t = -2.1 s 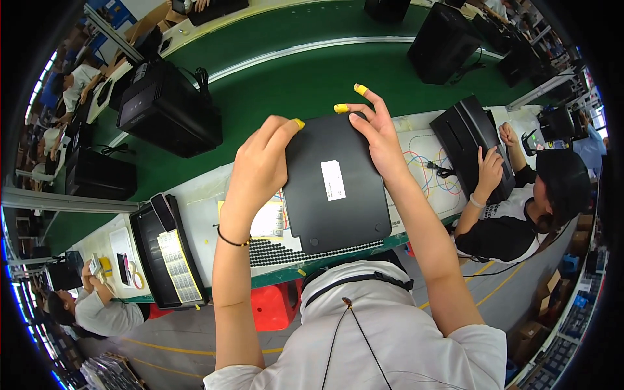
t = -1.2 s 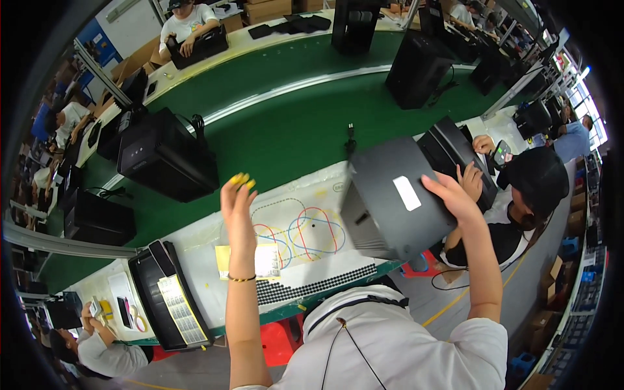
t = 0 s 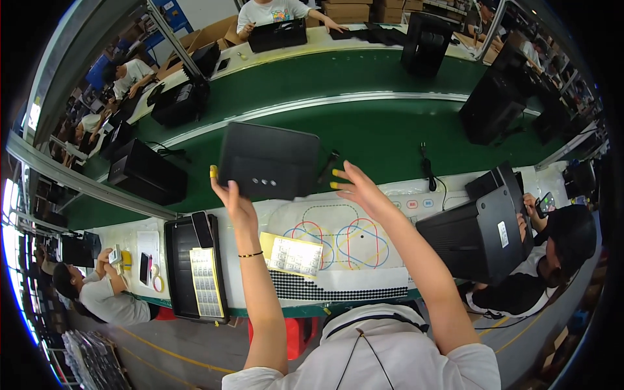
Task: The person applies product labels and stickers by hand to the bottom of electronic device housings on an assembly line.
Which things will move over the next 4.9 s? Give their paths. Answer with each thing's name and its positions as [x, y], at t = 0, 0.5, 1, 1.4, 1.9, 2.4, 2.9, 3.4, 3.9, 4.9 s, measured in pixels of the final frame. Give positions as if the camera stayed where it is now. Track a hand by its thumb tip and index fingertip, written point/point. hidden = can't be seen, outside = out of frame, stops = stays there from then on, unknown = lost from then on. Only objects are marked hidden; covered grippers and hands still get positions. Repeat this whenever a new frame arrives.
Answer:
black device housing: [270, 163] [321, 199] [341, 204] [367, 206] [372, 208] [374, 204] stops
yellow-backed label sheet: [292, 255] [292, 255] [292, 255] [292, 255] [292, 255] [292, 255] [293, 250] [301, 244] [330, 308] [360, 276]
left hand: [231, 182]/[216, 168] [293, 225]/[296, 212] [345, 257]/[312, 220] [354, 257]/[311, 220] [316, 246]/[301, 222] [305, 255]/[294, 244] [286, 250]/[257, 243] [301, 261]/[284, 239] [334, 310]/[311, 278] [313, 262]/[340, 267]
right hand: [350, 163]/[340, 168] [368, 229]/[363, 215] [388, 182]/[375, 181] [397, 186]/[390, 184] unknown

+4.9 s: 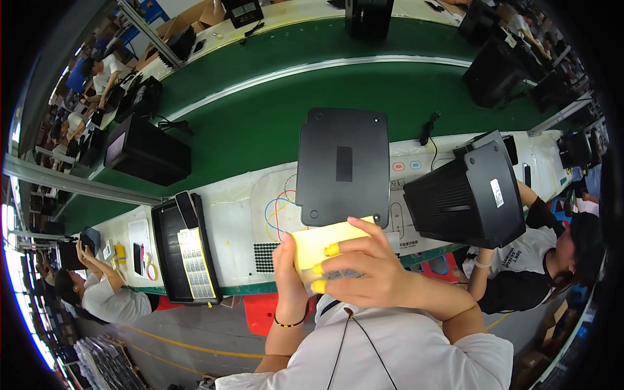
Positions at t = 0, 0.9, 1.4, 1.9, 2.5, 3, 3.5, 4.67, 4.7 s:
yellow-backed label sheet: [330, 249] [331, 241] [331, 239] [301, 247] [280, 240] stops
left hand: [279, 235]/[310, 239] [304, 237]/[316, 237] [307, 236]/[315, 237] [260, 230]/[277, 226] [326, 274]/[326, 261] [325, 270]/[331, 257] [322, 263]/[330, 248] [307, 245]/[291, 230] [304, 244]/[287, 229]
right hand: [335, 285]/[336, 284] [356, 159]/[357, 124] [355, 158]/[355, 124] [385, 127]/[390, 111] [398, 260]/[395, 254] [397, 256]/[397, 253] [399, 208]/[405, 204] [383, 229]/[394, 224] [381, 229]/[393, 222]

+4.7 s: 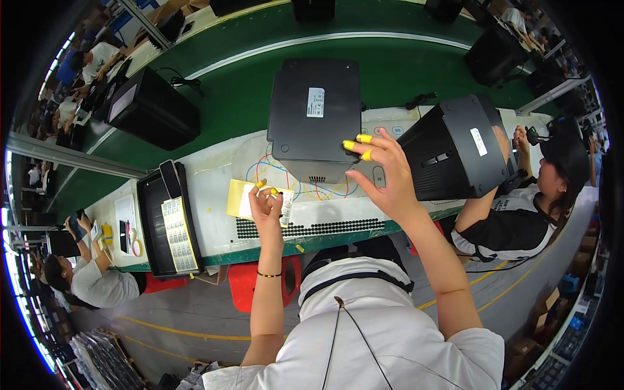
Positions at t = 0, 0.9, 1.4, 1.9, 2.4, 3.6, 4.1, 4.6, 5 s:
left hand: [281, 199]/[265, 185] [277, 152]/[281, 129] [276, 149]/[273, 126] [281, 144]/[256, 132] [285, 147]/[261, 134] [270, 143]/[246, 129] [281, 70]/[281, 47] [289, 68]/[291, 45] [292, 65]/[285, 43]
right hand: [354, 170]/[365, 158] [349, 169]/[363, 156] [357, 161]/[365, 153] [361, 72]/[366, 67] [352, 70]/[355, 65] [348, 66]/[343, 59] [348, 69]/[350, 57] [348, 70]/[351, 58] [354, 69]/[356, 61]

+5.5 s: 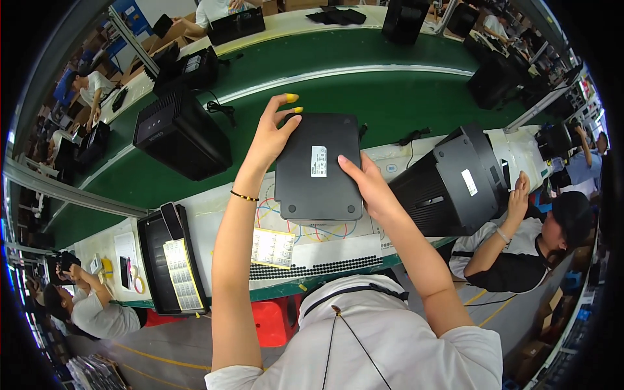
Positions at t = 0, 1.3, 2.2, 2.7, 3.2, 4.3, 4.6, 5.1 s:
black device housing: [319, 167] [361, 171] stops
black device housing: [182, 133] [191, 145] [252, 174] [287, 208] [261, 193] [265, 213] stops
yellow-backed label sheet: [267, 247] [267, 247] [267, 247] [267, 247] [261, 245] [280, 302] [310, 295] [310, 295]
left hand: [302, 119]/[298, 99] [176, 179]/[157, 175] [264, 234]/[231, 208] [276, 261]/[257, 240] [266, 253]/[237, 235] [294, 317]/[277, 298] [319, 308]/[307, 289] [305, 290]/[302, 281]
right hand: [345, 154]/[343, 150] [266, 181]/[265, 168] [296, 190]/[300, 180] [312, 223]/[313, 209] [286, 239]/[311, 180] [308, 286]/[315, 228] [322, 296]/[321, 278] [327, 271]/[319, 268]

